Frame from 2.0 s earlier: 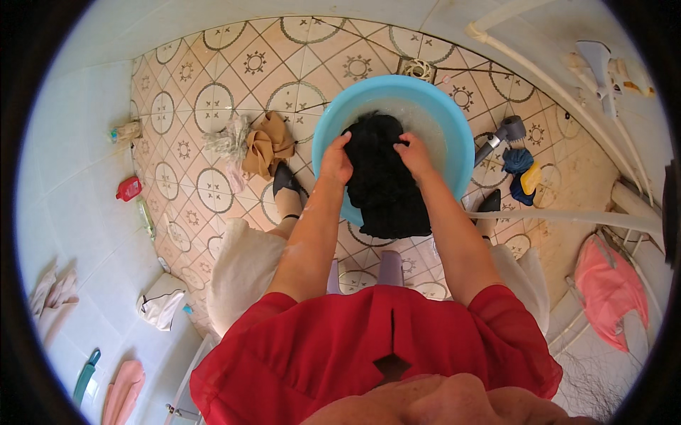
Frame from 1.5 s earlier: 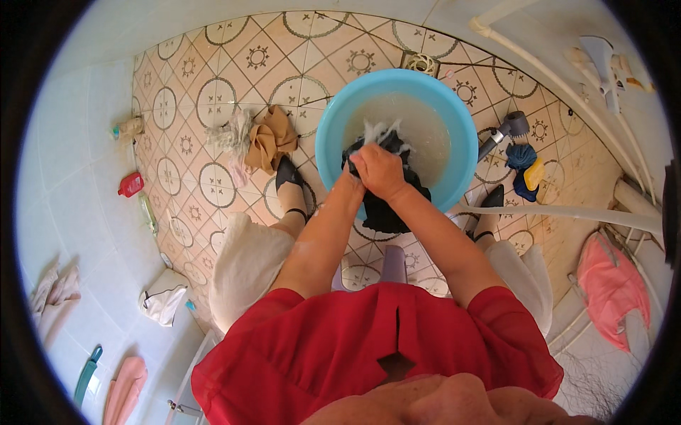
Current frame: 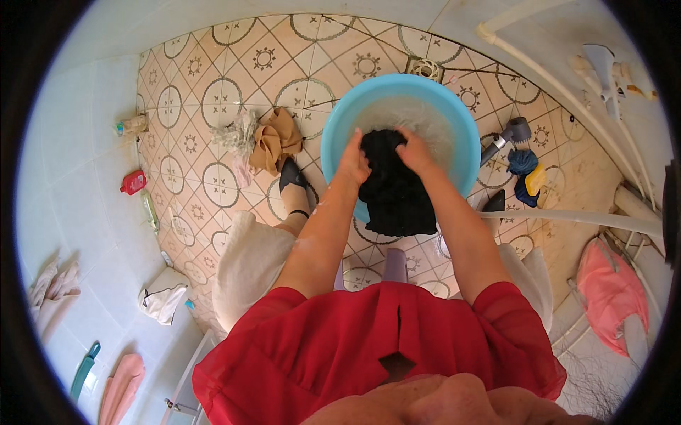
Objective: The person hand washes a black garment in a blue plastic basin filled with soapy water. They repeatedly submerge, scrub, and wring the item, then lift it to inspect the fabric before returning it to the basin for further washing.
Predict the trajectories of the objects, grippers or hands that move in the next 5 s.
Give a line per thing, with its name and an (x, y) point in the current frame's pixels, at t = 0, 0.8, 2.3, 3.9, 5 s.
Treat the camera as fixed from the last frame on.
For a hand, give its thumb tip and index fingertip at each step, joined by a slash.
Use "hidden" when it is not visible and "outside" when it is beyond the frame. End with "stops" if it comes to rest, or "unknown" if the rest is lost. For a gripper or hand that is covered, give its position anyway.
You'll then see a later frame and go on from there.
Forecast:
black garment: (394, 186) (391, 216) (396, 291) (389, 256) (388, 416)
left hand: (359, 128)/(370, 137) (381, 160)/(393, 160) (375, 315)/(354, 319) (297, 272)/(313, 256) unknown
right hand: (403, 143)/(403, 127) (395, 162)/(397, 163) (429, 264)/(437, 234) (498, 216)/(490, 192) unknown

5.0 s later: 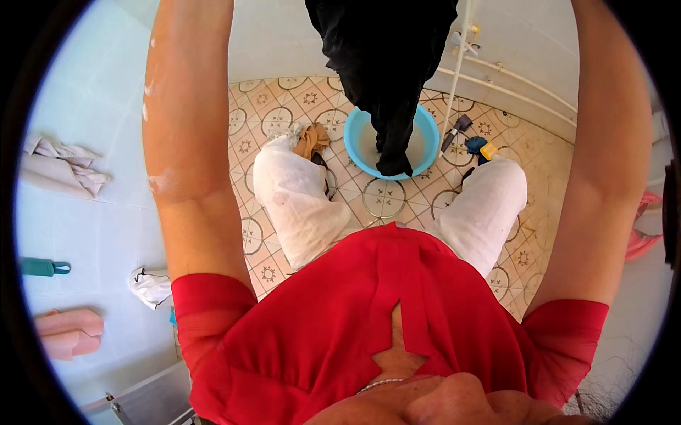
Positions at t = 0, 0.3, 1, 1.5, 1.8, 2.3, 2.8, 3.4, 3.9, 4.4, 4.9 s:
black garment: (390, 84) (392, 66) (390, 147) (384, 161) (396, 145) (391, 164) (385, 159) (388, 164) (394, 150) (385, 165) (396, 143)

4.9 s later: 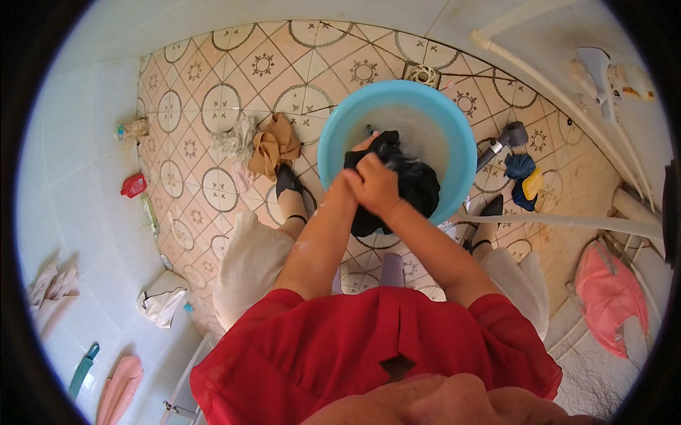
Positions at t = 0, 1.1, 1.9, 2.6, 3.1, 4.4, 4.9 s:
black garment: (404, 181) (395, 188) (390, 180) (385, 176) (400, 177) (395, 176) (389, 181)
left hand: (370, 136)/(380, 137) (377, 140)/(382, 141) (370, 128)/(379, 131) (358, 131)/(366, 133) (375, 143)/(379, 140) (376, 144)/(371, 137) (382, 156)/(394, 144)
right hand: (349, 175)/(360, 169) (415, 125)/(412, 121) (377, 175)/(377, 164) (401, 142)/(410, 124) (356, 185)/(357, 173) (416, 121)/(420, 130) (410, 169)/(405, 154)

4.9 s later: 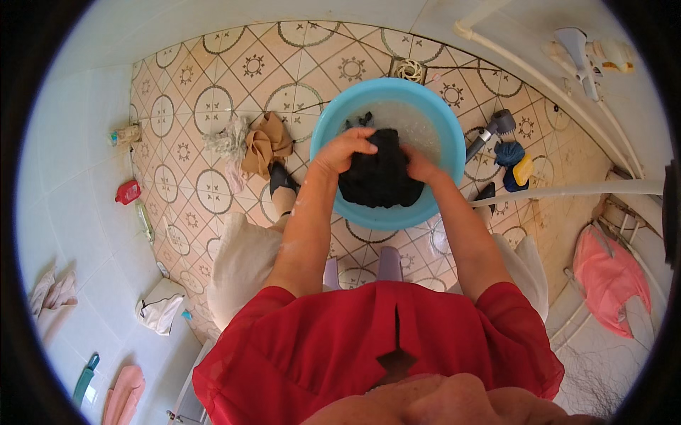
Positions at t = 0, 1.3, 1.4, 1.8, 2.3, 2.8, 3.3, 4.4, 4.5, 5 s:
black garment: (380, 173) (381, 161) (379, 173) (376, 166) (380, 161) (376, 170) (390, 174) (411, 318) (403, 305) (401, 271)
left hand: (372, 146)/(383, 135) (364, 134)/(377, 132) (369, 134)/(381, 134) (350, 126)/(360, 128) (361, 138)/(373, 138) (353, 128)/(360, 133) (366, 152)/(380, 153) (420, 229)/(425, 219) (413, 215)/(416, 208) (371, 199)/(385, 190)
right hand: (401, 161)/(394, 148) (350, 148)/(364, 145) (362, 128)/(375, 130) (397, 145)/(396, 124) (348, 154)/(357, 154) (392, 149)/(390, 132) (366, 161)/(377, 162) outside/(405, 405) (384, 403)/(391, 380) (383, 312)/(384, 295)

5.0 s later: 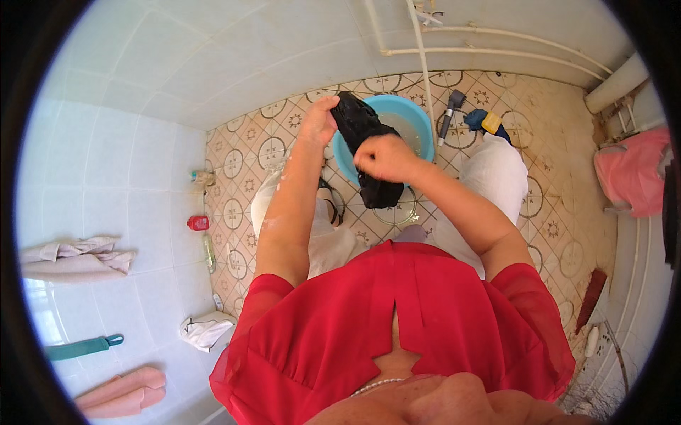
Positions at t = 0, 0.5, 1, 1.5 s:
black garment: (368, 138) (364, 128) (382, 142) (391, 153)
left hand: (336, 99)/(342, 97) (317, 79)/(323, 79) (343, 128)/(343, 126) (367, 141)/(360, 138)
right hand: (360, 156)/(363, 156) (389, 108)/(385, 101) (401, 109)/(400, 104) (406, 138)/(412, 127)

